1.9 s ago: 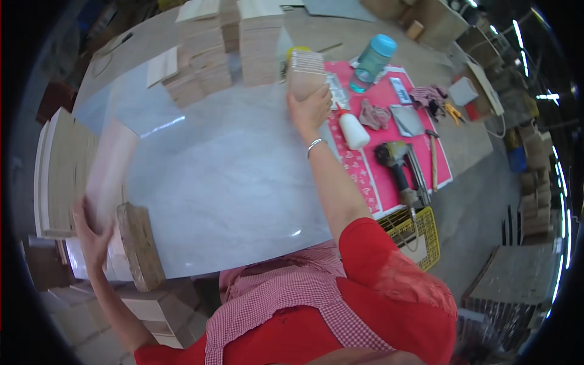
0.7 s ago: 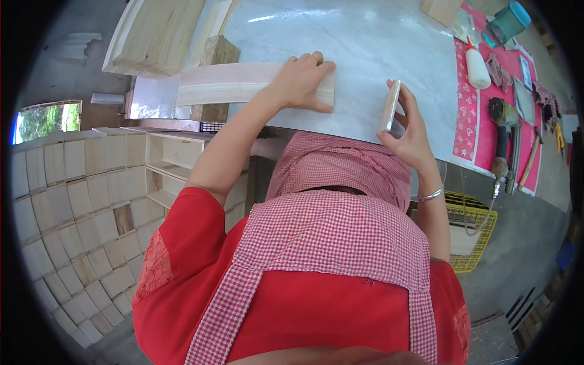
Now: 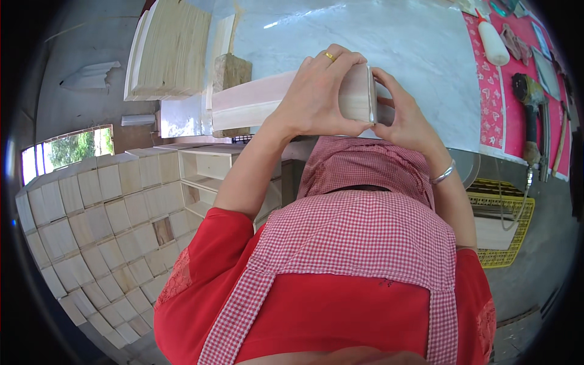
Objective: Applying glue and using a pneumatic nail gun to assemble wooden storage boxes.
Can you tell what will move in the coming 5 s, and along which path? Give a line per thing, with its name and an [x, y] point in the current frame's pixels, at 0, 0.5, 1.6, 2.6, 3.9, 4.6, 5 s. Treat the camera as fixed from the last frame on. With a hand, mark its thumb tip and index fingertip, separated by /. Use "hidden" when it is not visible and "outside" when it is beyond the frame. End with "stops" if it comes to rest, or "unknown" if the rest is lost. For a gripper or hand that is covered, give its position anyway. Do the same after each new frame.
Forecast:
long pinkish wooden board: [285, 99] [287, 100] [289, 99] [290, 100] [274, 97] [274, 97] [266, 98]
left hand: [360, 121]/[362, 62] [361, 121]/[362, 64] [362, 120]/[362, 64] [364, 122]/[363, 64] [357, 109]/[357, 61] [356, 107]/[357, 59] [351, 102]/[354, 55]
right hand: [373, 123]/[371, 71] [374, 123]/[372, 71] [367, 169]/[373, 116] [359, 142]/[378, 78] [519, 120]/[526, 119] [518, 118]/[526, 115] [517, 115]/[525, 114]

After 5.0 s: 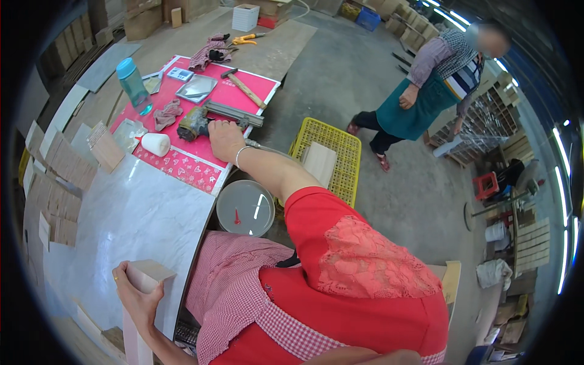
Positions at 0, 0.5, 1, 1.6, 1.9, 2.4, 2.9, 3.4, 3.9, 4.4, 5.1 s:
long pinkish wooden board: [135, 336] [131, 324] [139, 296] [141, 306] [140, 313] [137, 318] [128, 320] [131, 319] [135, 303] [138, 319] [135, 313]
small wooden end panel: [153, 270] [152, 268] [156, 267] hidden hidden hidden hidden hidden hidden hidden [149, 257]
pneumatic nail gun: [210, 121] [212, 122] [217, 122] hidden hidden hidden hidden hidden hidden [180, 131] [142, 251]
left hand: [157, 286]/[126, 264] [155, 284]/[125, 262] [158, 284]/[128, 262] [175, 264]/[148, 249] [171, 261]/[138, 245] [169, 262]/[134, 246] [151, 249]/[132, 240] [158, 255]/[138, 248] [173, 251]/[142, 236] [167, 272]/[131, 249] [164, 269]/[130, 250]

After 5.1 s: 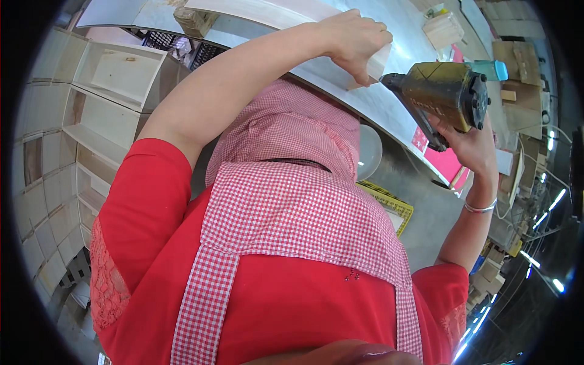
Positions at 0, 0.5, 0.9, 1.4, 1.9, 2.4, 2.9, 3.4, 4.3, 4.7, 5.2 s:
long pinkish wooden board: [292, 13] [288, 14] [286, 17] [286, 17] [289, 18] outside [311, 43] [304, 52] [323, 41] [306, 40] [339, 36]
small wooden end panel: [376, 66] [377, 63] [382, 67] [382, 67] [396, 27] outside hidden hidden hidden hidden hidden
small wooden end panel: hidden hidden hidden hidden hidden hidden [437, 34] [437, 37] [415, 90] [404, 97] [388, 86]
pneumatic nail gun: [438, 97] [433, 89] [447, 64] [440, 54] [449, 63] [452, 140] [454, 148] stops
left hand: [361, 78]/[383, 44] [361, 82]/[379, 44] [364, 82]/[370, 39] [363, 84]/[369, 41] [365, 83]/[373, 37] outside [277, 27]/[275, 25] [267, 49]/[272, 58] [359, 104]/[379, 75] [348, 104]/[370, 71] [380, 100]/[405, 62]
right hand: [431, 120]/[438, 100] [428, 115]/[436, 95] [440, 86]/[447, 70] [437, 77]/[442, 66] [442, 78]/[447, 69] [440, 155]/[456, 147] [441, 59]/[453, 63] [435, 44]/[438, 52] [412, 104]/[421, 103] [389, 110]/[399, 107] [370, 98]/[394, 79]

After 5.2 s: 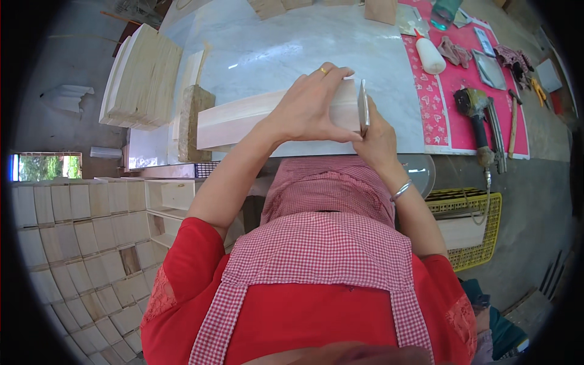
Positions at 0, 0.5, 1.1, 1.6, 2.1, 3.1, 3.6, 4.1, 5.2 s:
long pinkish wooden board: [272, 114] [276, 109] [278, 108] [278, 107] [280, 108] [281, 106] [280, 105] [279, 100] [277, 104]
pneumatic nail gun: [478, 114] [478, 114] [478, 114] [478, 114] [478, 114] [478, 114] [479, 110] [453, 97] [417, 101]
left hand: [348, 135]/[346, 80] [353, 127]/[352, 77] [349, 126]/[350, 76] [349, 126]/[351, 77] [351, 127]/[351, 79] [354, 126]/[353, 79] [360, 121]/[358, 75] [361, 125]/[360, 74] [364, 120]/[354, 81]
right hand: [360, 128]/[367, 95] [350, 126]/[361, 93] [349, 128]/[361, 93] [350, 127]/[362, 93] [345, 142]/[362, 80] [356, 162]/[368, 120] [477, 124]/[484, 123] [460, 123]/[466, 111] [431, 131]/[429, 100]

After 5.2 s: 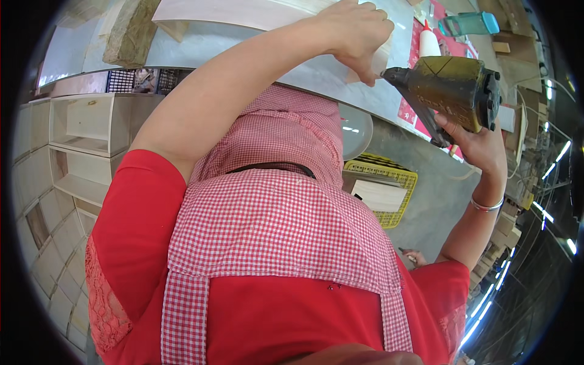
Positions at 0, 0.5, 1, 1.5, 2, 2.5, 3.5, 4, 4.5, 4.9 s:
long pinkish wooden board: [269, 13] [274, 14] [271, 15] [276, 12] [297, 32] [300, 49] [331, 56] stops
small wooden end panel: [175, 30] [175, 33] [172, 35] [171, 35] outside [184, 33] [261, 14] [264, 19] stops
small wooden end panel: [376, 64] [383, 62] [381, 66] [355, 70] [363, 59] [362, 52] [405, 70] [423, 80] stops
pneumatic nail gun: [444, 92] [454, 61] [449, 49] [469, 84] [448, 119] [450, 110] stops
white glue bottle with red nozzle: [429, 44] [429, 44] [429, 44] [429, 44] [429, 44] [429, 44] [368, 50] [328, 40] [330, 5] [329, 21]
left hand: [368, 74]/[374, 33] [366, 76]/[371, 32] [366, 79]/[370, 33] [378, 71]/[388, 24] [276, 22]/[273, 3] [291, 67]/[301, 43] [330, 74]/[329, 35] [326, 73]/[322, 36] [327, 74]/[320, 34] [324, 75]/[315, 36]
right hand: [439, 120]/[445, 94] [447, 84]/[455, 67] [442, 72]/[449, 57] [454, 103]/[463, 92] [431, 119]/[447, 114] [421, 54]/[443, 58] [382, 58]/[401, 39] [331, 48]/[363, 18] [330, 9]/outside [336, 21]/[364, 1]

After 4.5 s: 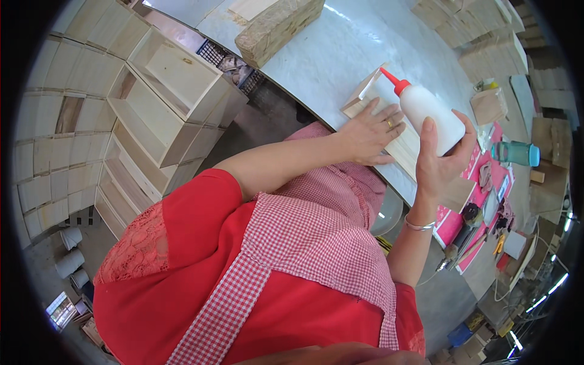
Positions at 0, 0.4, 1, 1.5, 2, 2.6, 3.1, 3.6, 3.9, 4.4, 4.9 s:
long pinkish wooden board: [401, 144] [399, 146] [385, 120] [385, 121] [384, 123] [385, 126] stops
small wooden end panel: [364, 89] [362, 89] [335, 44] [334, 39] [330, 42] [325, 50] [343, 68] [343, 68] [343, 68] [343, 68] hidden
small wooden end panel: [459, 194] [458, 195] [441, 177] [441, 177] [438, 179] [442, 177] [445, 183] stops
white glue bottle with red nozzle: [430, 117] [425, 130] [485, 222] [469, 238] [483, 218] [482, 218] [475, 165] stops
long pale wooden board: [251, 8] [251, 8] [251, 8] [251, 8] [251, 8] [251, 8] [251, 8] outside outside outside [491, 113]
left hand: [392, 160]/[402, 124] [390, 159]/[397, 124] [367, 125]/[385, 92] [365, 120]/[383, 87] [360, 122]/[382, 88] [360, 129]/[378, 90] outside outside outside outside [429, 87]/[463, 72]
right hand: [428, 118]/[454, 111] [427, 131]/[451, 122] [491, 232]/[494, 221] [471, 243]/[479, 235] [481, 217]/[491, 216] [474, 218]/[480, 221] [473, 167]/[477, 178] [468, 200]/[473, 203] [468, 198]/[473, 200] [484, 181]/[489, 174] [488, 169]/[484, 154]

